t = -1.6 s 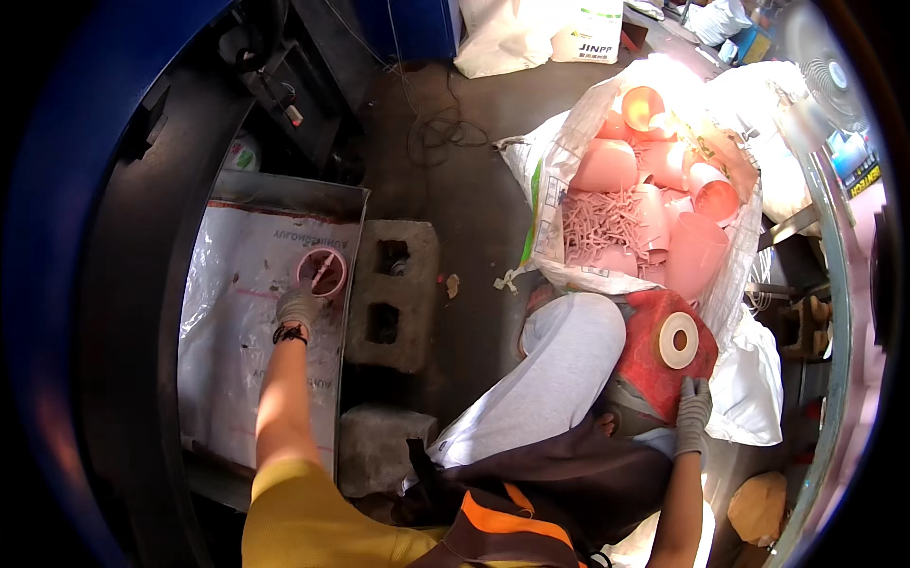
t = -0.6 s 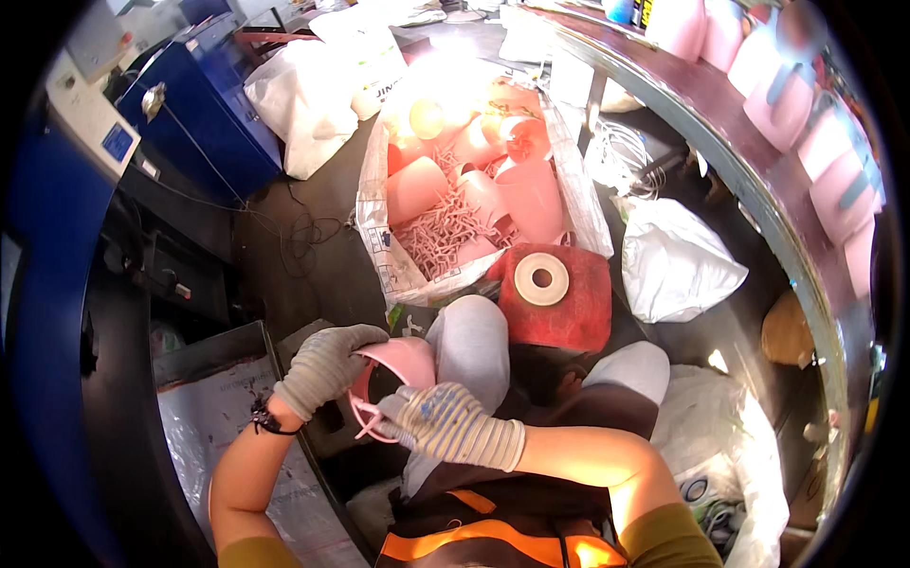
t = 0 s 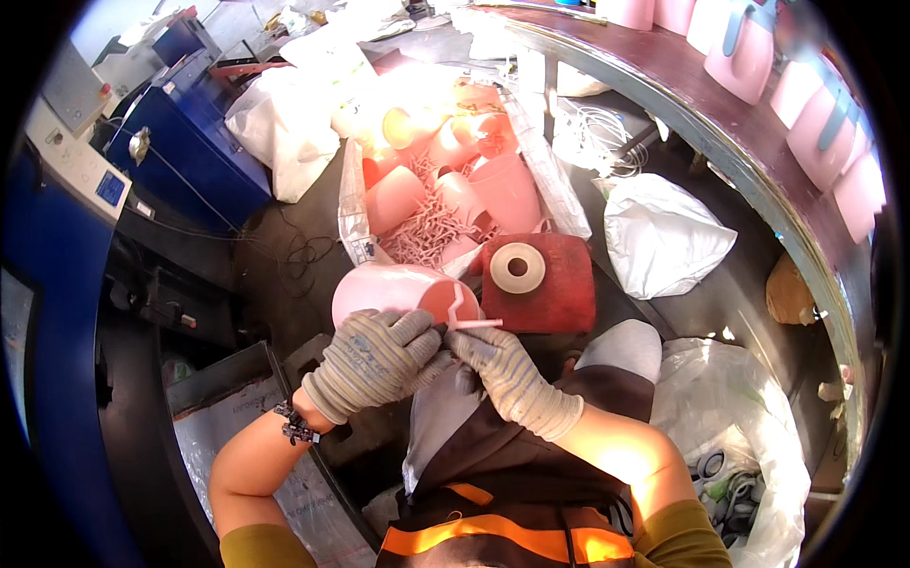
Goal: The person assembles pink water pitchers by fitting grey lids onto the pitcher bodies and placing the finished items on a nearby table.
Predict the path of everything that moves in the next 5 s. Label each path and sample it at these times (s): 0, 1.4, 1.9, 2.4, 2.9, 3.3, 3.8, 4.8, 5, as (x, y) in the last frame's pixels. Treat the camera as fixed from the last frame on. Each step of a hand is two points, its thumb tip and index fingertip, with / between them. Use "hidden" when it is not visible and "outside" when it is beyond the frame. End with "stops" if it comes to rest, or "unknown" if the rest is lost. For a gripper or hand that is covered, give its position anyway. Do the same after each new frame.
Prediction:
pink pitcher body: (398, 301) (547, 444) (551, 443) (540, 447) (537, 459) (530, 442) (549, 455) stops
grey pitcher lid with handle: hidden (685, 494) (710, 455) (594, 379) (576, 385) (629, 300) (591, 365) (595, 362) (586, 371)
left hand: (438, 362)/(431, 347) (557, 366)/(561, 374) (560, 377)/(572, 364) (567, 357)/(588, 345) (553, 404)/(578, 377) (527, 378)/(537, 379) (543, 333)/(587, 351) (544, 365)/(577, 367) (533, 346)/(581, 360)
right hand: (456, 335)/(442, 338) (671, 494)/(669, 497) (698, 463)/(733, 450) (651, 405)/(642, 371) (564, 390)/(579, 349) (638, 334)/(651, 294) (638, 364)/(625, 357) (640, 368)/(628, 355) (632, 372)/(618, 362)

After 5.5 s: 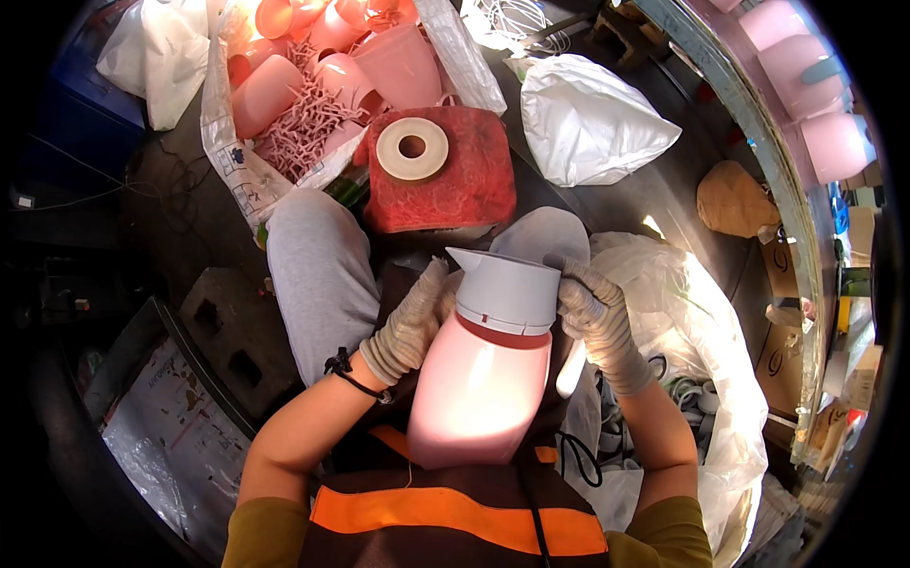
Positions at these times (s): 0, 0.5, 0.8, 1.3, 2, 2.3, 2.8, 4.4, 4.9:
pink pitcher body: (478, 392) (475, 399) (473, 404) (470, 408) (477, 399) (479, 395) (480, 395) (454, 165) (459, 182)
grey pitcher lid with handle: (506, 291) (502, 298) (499, 304) (494, 307) (508, 306) (516, 307) (528, 309) (473, 106) (479, 104)
beige ring-shaped block: (412, 148) (412, 148) (412, 148) (412, 148) (416, 147) (404, 170) (400, 364) hidden (501, 67)
left hand: (438, 253)/(500, 264) (483, 315)/(504, 274) unknown
right hand: (560, 289)/(548, 266) (551, 295)/(539, 274) (548, 300)/(537, 277) (543, 303)/(534, 277) (542, 359)/(542, 281) (544, 359)/(550, 284) (551, 374)/(567, 286) (535, 135)/(534, 99) (522, 146)/(532, 116)

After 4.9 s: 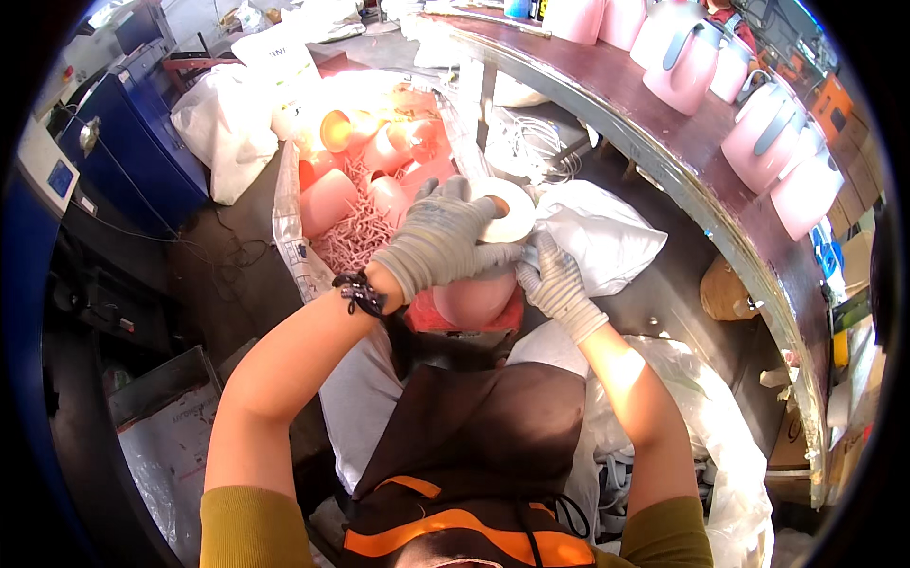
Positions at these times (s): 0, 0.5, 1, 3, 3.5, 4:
pink pitcher body: (473, 294) (484, 296) (722, 105) hidden hidden (681, 61)
grey pitcher lid with handle: (488, 235) (494, 234) (758, 53) hidden hidden (710, 14)
beige ring-shaped block: (500, 212) (400, 229) (437, 268) stops
pink pitcher body: hidden hidden hidden (192, 383) (200, 407) (235, 388)
left hand: (511, 247)/(489, 200) (416, 239)/(402, 230) (455, 296)/(436, 274) (210, 380)/(191, 372) (204, 397)/(197, 390) (267, 439)/(262, 420)
right hand: (519, 266)/(527, 243) (536, 281)/(538, 272) (782, 144)/(792, 130) unknown

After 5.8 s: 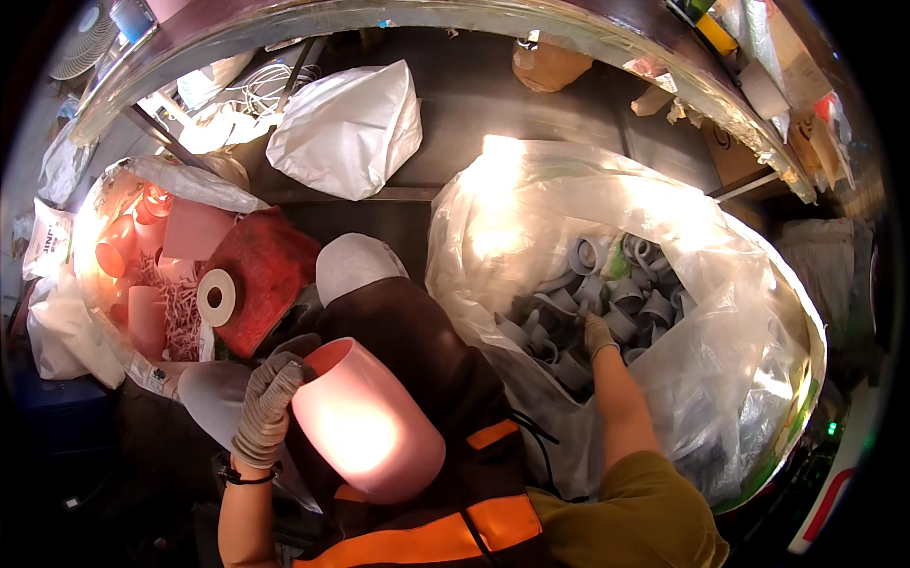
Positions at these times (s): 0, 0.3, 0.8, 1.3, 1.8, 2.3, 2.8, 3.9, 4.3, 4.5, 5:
beige ring-shaped block: (216, 297) (216, 297) (216, 297) (216, 297) (216, 297) (216, 297) (216, 297) (216, 297) (207, 307) (220, 297) (328, 448)
pink pitcher body: (367, 420) (356, 424) (329, 437) (256, 474) (276, 459) (305, 443) (316, 445) (331, 462) (344, 448) (345, 449) (352, 446)
grey pitcher lid with handle: hidden hidden (558, 273) (349, 261) (295, 314) (255, 326) (242, 378) (243, 409) (268, 389) (267, 393) (283, 389)
left hand: (287, 375)/(306, 387) (282, 369)/(300, 373) (296, 380)/(319, 357) (255, 427)/(302, 402) (246, 381)/(283, 398) (250, 351)/(302, 335) (242, 353)/(294, 321) (304, 400)/(311, 350) (229, 334)/(223, 319) (232, 315)/(210, 306) (293, 452)/(326, 435)
right hand: (558, 314)/(558, 307) (534, 307)/(539, 305) (579, 282)/(589, 262) (456, 243)/(439, 246) (411, 283)/(399, 289) (374, 276)/(350, 275) (335, 311)/(333, 290) (362, 351)/(350, 330) (366, 339)/(350, 319) (366, 340)/(350, 318) (398, 372)/(368, 314)

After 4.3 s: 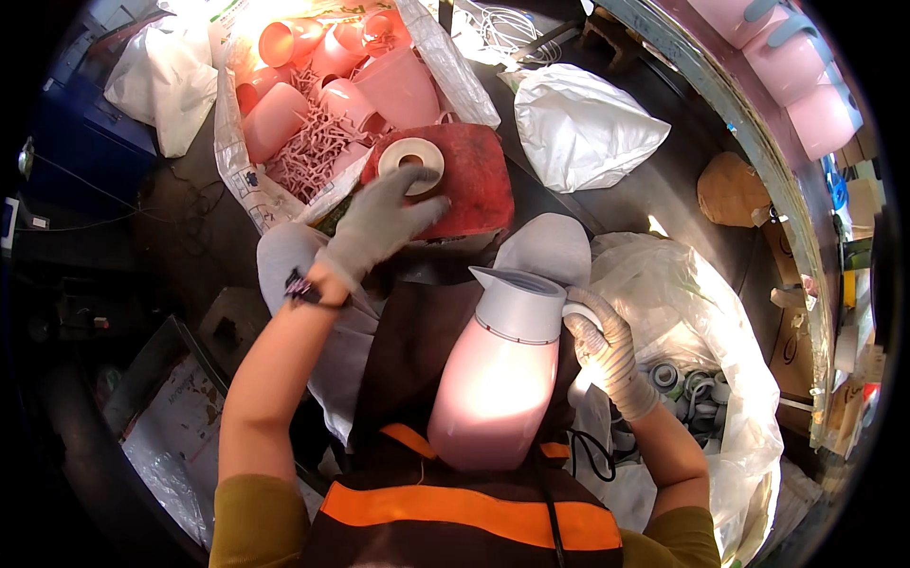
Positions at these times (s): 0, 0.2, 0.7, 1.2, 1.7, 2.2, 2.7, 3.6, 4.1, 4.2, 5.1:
beige ring-shaped block: (411, 166) (409, 166) (426, 375) (429, 347) (382, 109) outside (468, 67) (384, 163) (387, 168) (396, 168) (413, 169)
pink pitcher body: (492, 395) (492, 395) (497, 395) (505, 395) (438, 174) (441, 176) (448, 190) (722, 21) outside outside outside
grey pitcher lid with handle: (520, 304) (519, 306) (536, 313) (560, 323) (447, 112) (450, 113) (594, 26) hidden hidden hidden hidden
left hand: (438, 210)/(433, 192) (424, 192)/(406, 166) (416, 361)/(437, 363) (412, 323)/(442, 326) (365, 98)/(389, 91) outside (491, 108)/(459, 68) (412, 188)/(388, 171) (397, 199)/(383, 172) (399, 196)/(385, 169) (432, 209)/(415, 184)
right hand: (566, 319)/(564, 294) (567, 320)/(565, 293) (565, 363)/(582, 302) (575, 382)/(606, 310) (483, 173)/(505, 111) (491, 150)/(509, 120) (495, 142)/(507, 99) unknown

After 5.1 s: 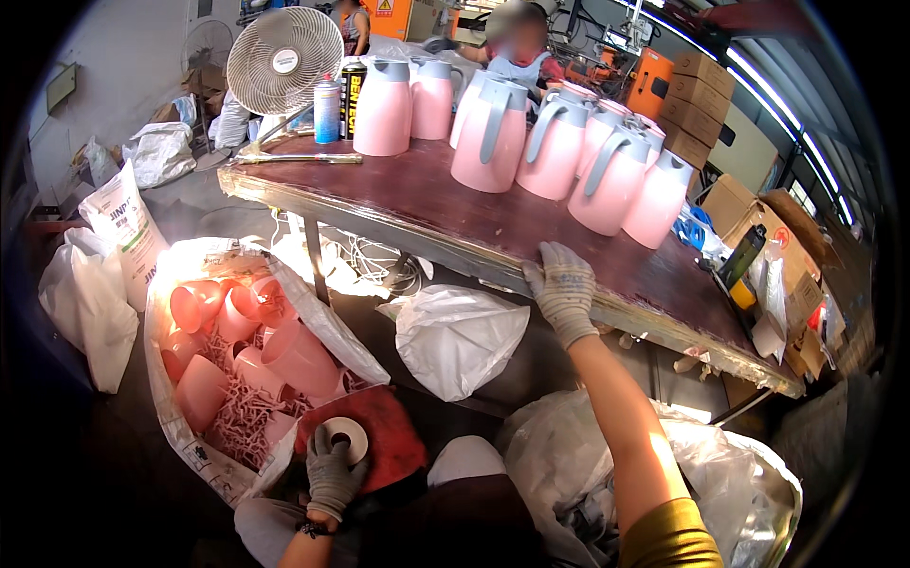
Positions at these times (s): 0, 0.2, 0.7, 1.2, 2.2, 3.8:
beige ring-shaped block: (341, 440) (344, 439) (343, 439) (345, 439) (356, 438) (312, 478)
left hand: (366, 462)/(345, 446) (370, 463)/(349, 446) (368, 463)/(349, 445) (366, 462)/(349, 443) (349, 449)/(336, 438) outside/(165, 558)
right hand: (527, 265)/(545, 247) (531, 266)/(549, 246) (532, 265)/(549, 246) (531, 264)/(548, 247) (516, 267)/(535, 252) (285, 521)/(261, 498)

